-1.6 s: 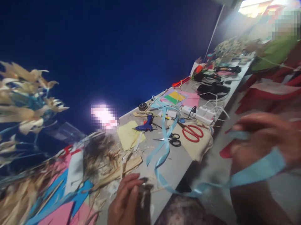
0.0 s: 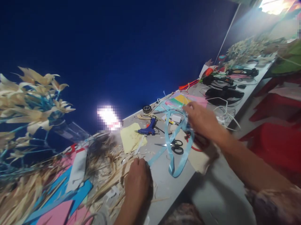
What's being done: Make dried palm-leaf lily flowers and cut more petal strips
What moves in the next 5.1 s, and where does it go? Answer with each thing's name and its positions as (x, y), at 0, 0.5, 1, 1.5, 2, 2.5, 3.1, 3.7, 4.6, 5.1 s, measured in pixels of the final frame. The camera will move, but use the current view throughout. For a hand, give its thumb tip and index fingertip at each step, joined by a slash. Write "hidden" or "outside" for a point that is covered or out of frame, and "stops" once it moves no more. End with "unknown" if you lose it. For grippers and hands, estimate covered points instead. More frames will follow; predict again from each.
long light blue ribbon: (175, 136) (181, 124) (176, 126) (177, 125) (176, 124) (176, 123) stops
black-handled scissors: (173, 146) (173, 146) (174, 146) (184, 168) (173, 159) (175, 160) (176, 159) (174, 167) (182, 164) (183, 159)
left hand: (146, 165)/(146, 168) (151, 162)/(151, 170) (143, 154)/(151, 164) (150, 161)/(147, 165) (146, 160)/(145, 164) (156, 145)/(157, 153) (166, 150)/(161, 153) (168, 152)/(163, 155) (175, 153)/(170, 148) (174, 150)/(169, 148)
right hand: (191, 118)/(184, 114) (194, 100)/(192, 95) (180, 146)/(179, 146) (184, 165)/(187, 180) (172, 163)/(179, 169) (178, 166)/(183, 168) (176, 167)/(182, 171) (175, 164)/(177, 179) (184, 162)/(182, 178) (189, 155)/(185, 170)

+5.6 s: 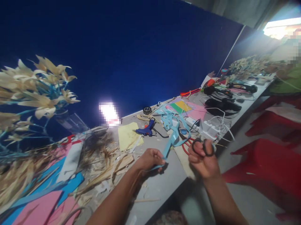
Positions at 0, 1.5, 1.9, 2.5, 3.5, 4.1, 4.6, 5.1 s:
short light blue ribbon piece: hidden outside outside (133, 199) (141, 165) stops
black-handled scissors: (198, 144) (171, 147) (171, 150) (167, 150) stops
left hand: (169, 160)/(163, 157) (123, 206)/(121, 201) outside/(123, 224) unknown
right hand: (200, 142)/(193, 156) (173, 150)/(174, 148) (175, 149)/(176, 150) (132, 191)/(134, 187) (125, 143)/(125, 147) (110, 146)/(108, 145) (128, 170)/(132, 175) (127, 167)/(131, 166)

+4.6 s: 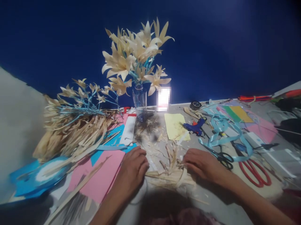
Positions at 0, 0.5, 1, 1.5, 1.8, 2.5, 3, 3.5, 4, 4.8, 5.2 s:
small dried palm-leaf strip: hidden hidden hidden (170, 154) (169, 168) (178, 155) (158, 165) (166, 174) (166, 170) (167, 191) (153, 167)
left hand: (146, 162)/(147, 167) (142, 164)/(144, 169) (168, 167)/(171, 165) (166, 162)/(167, 166) (167, 167)/(167, 174) (159, 159)/(158, 158) (157, 158)/(153, 162) (160, 167)/(158, 172) (174, 177)/(169, 173) (176, 205)/(166, 202) (158, 158)/(152, 150)
right hand: (184, 161)/(185, 166) (191, 161)/(188, 158) (188, 157)/(186, 154) (180, 151)/(179, 154) (187, 150)/(181, 145) (183, 158)/(183, 160) (181, 164)/(179, 161) (170, 178)/(175, 179) (169, 176)/(170, 170) (175, 166)/(173, 159) (180, 166)/(178, 156)

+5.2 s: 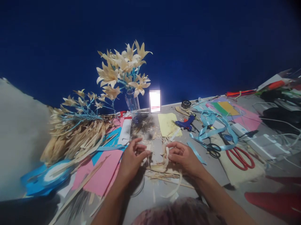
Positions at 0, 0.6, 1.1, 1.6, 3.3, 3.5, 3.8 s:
black-handled scissors: (210, 148) (210, 148) (210, 148) (210, 148) (228, 152) (240, 154) (175, 174)
small dried palm-leaf strip: (145, 159) (167, 160) (166, 168) (166, 174) (153, 149) (154, 149) (154, 154)
left hand: (149, 151)/(144, 145) (165, 164)/(164, 170) (162, 169)/(160, 176) (162, 173)/(158, 180) (155, 158)/(151, 155) (155, 159)/(152, 157) (155, 163)/(151, 164)
right hand: (167, 156)/(168, 148) (165, 165)/(165, 155) (187, 154)/(180, 152) (180, 158)/(178, 156) (232, 155)/(238, 155) (227, 163)/(224, 158) (179, 188)/(182, 186)

